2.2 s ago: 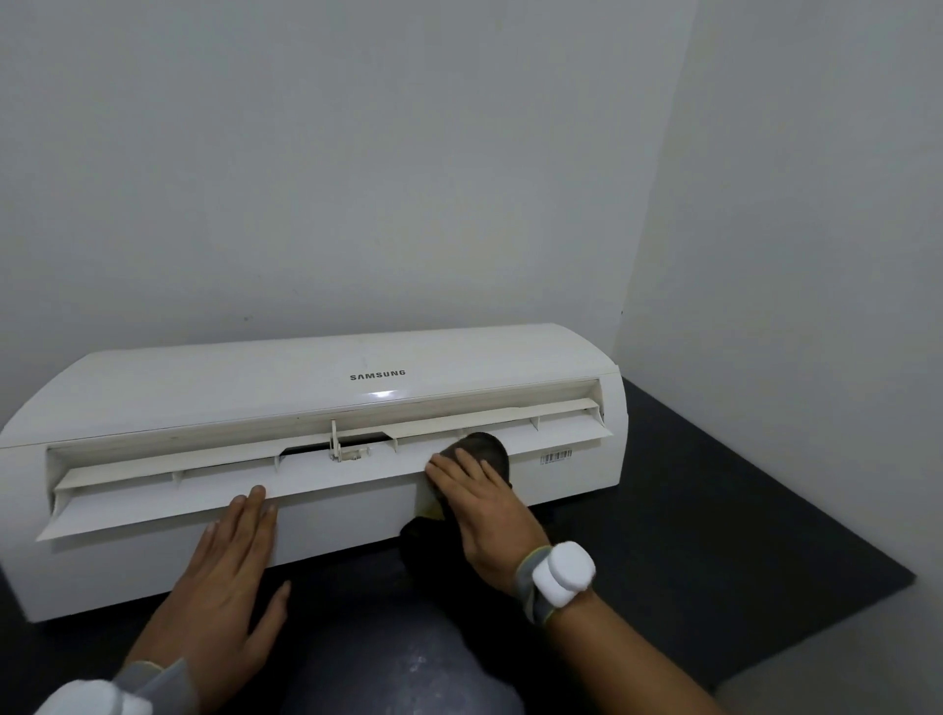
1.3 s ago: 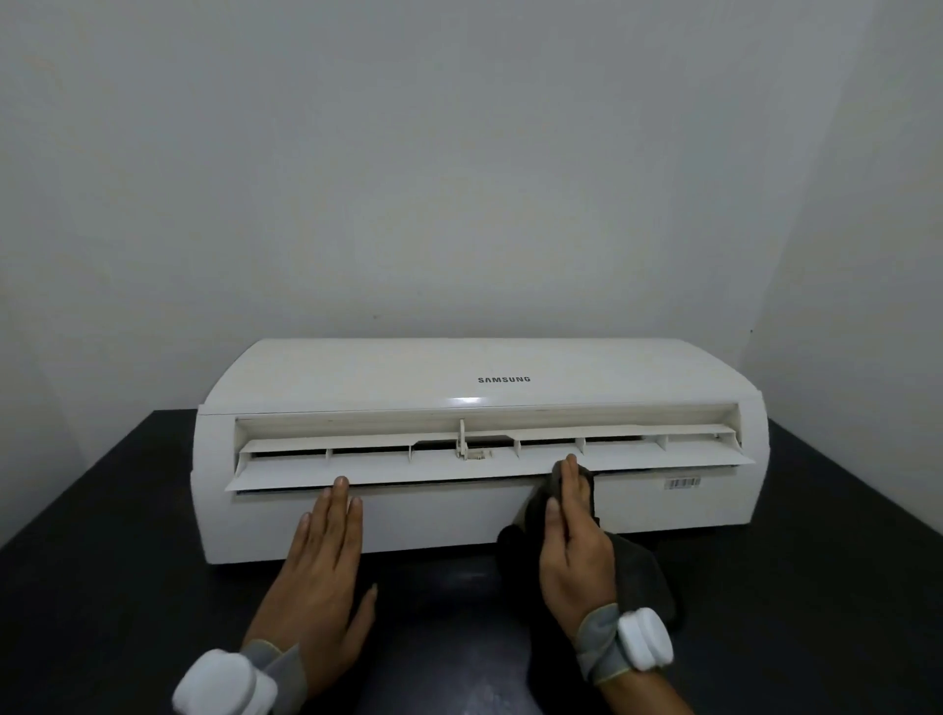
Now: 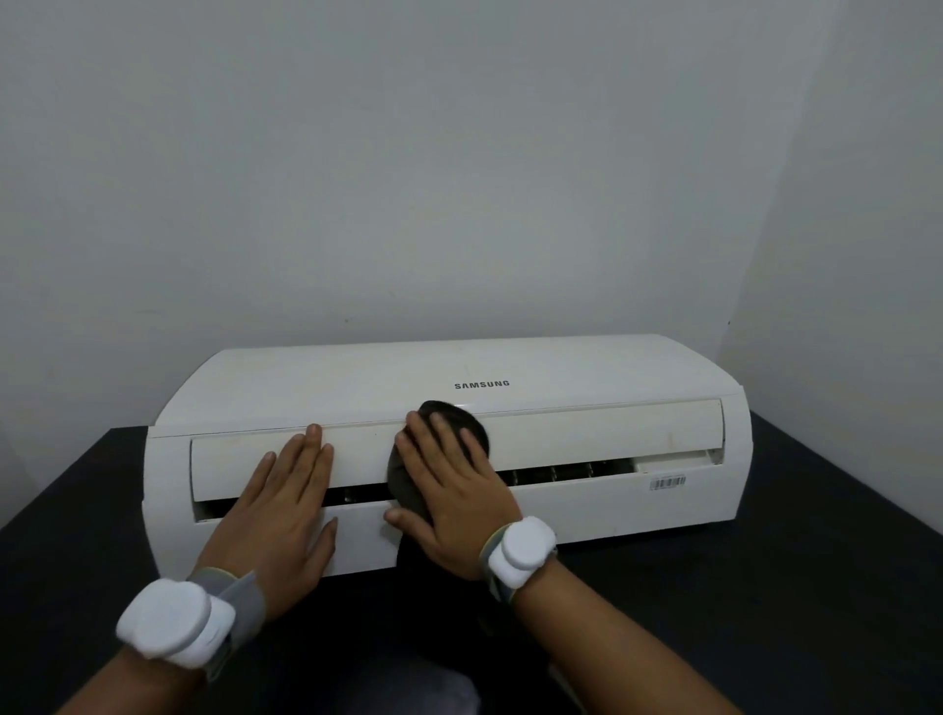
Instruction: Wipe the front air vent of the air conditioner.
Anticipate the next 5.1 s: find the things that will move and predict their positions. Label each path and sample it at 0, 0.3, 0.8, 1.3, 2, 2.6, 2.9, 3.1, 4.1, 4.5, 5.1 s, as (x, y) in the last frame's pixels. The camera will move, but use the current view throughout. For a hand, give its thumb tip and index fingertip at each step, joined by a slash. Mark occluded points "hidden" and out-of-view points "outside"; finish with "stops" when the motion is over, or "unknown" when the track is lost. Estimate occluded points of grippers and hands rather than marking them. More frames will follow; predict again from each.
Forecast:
dark gray and yellow rag: (435, 509) (529, 496) (646, 475) (593, 501) (433, 502) (313, 488) (224, 541) (277, 558) (196, 560) (290, 546) (487, 556)
white air conditioner vent flap: (489, 438) (467, 447) stops
left hand: (338, 518)/(330, 444) (336, 520)/(328, 436) (344, 523)/(328, 436) (347, 521)/(322, 436) (224, 549)/(173, 466) (116, 586)/(43, 507) (82, 602)/(5, 523) (67, 615)/outside (36, 647)/outside (70, 646)/(5, 550) (244, 627)/(202, 531)
right hand: (394, 503)/(409, 431) (526, 436)/(549, 381) (672, 412)/(726, 401) (577, 460)/(635, 423) (386, 461)/(407, 407) (275, 454)/(293, 401) (172, 518)/(166, 458) (257, 532)/(241, 477) (155, 542)/(131, 495) (302, 525)/(277, 475) (503, 490)/(538, 457)

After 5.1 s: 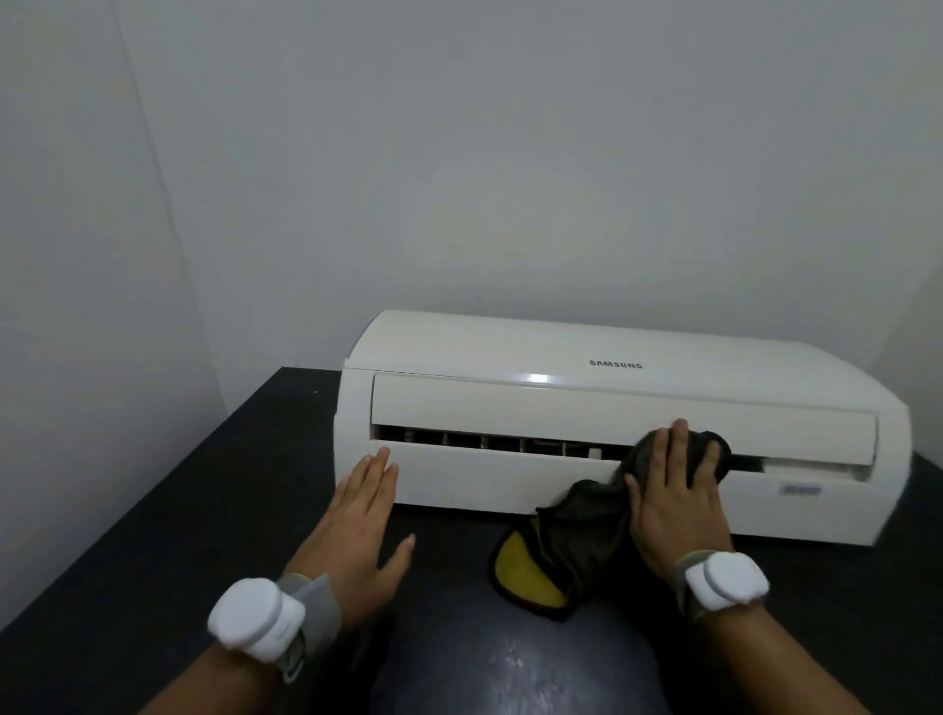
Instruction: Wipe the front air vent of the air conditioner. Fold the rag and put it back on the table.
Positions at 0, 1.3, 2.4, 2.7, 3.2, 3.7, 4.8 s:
dark gray and yellow rag: (607, 519) (540, 557) (618, 539) (631, 505) (612, 538) (587, 553) (538, 501)
left hand: (417, 522)/(392, 442) (389, 543)/(363, 471) (582, 516)/(558, 487) (562, 505)/(544, 507) (627, 477)/(608, 476) (605, 441)/(589, 438) (530, 339)/(492, 332)
right hand: (633, 460)/(663, 440) (484, 519)/(496, 539) (678, 362)/(656, 348) (688, 346)/(670, 334) (621, 396)/(657, 379) (619, 439)/(640, 410) (637, 319)/(648, 372)

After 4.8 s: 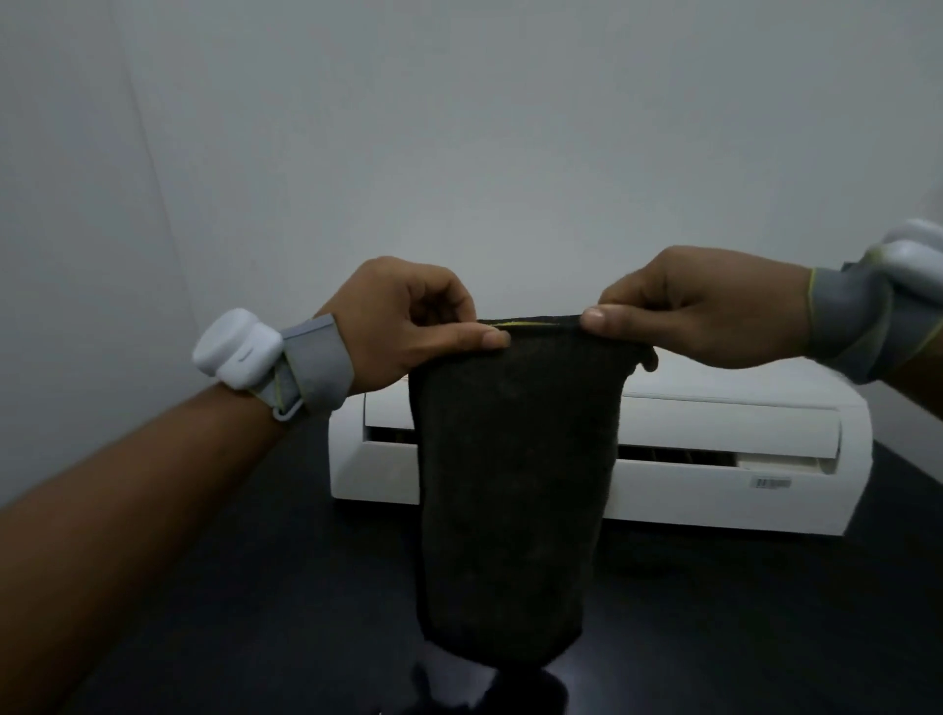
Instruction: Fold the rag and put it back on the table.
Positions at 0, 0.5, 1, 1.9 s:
dark gray and yellow rag: (513, 479) (544, 457) (498, 575) (492, 625)
left hand: (504, 334)/(471, 329) (479, 339)/(451, 331) (440, 555)/(443, 538) (456, 568)/(444, 534)
right hand: (593, 313)/(611, 363) (595, 339)/(646, 320) (584, 592)/(582, 570) (522, 577)/(543, 553)

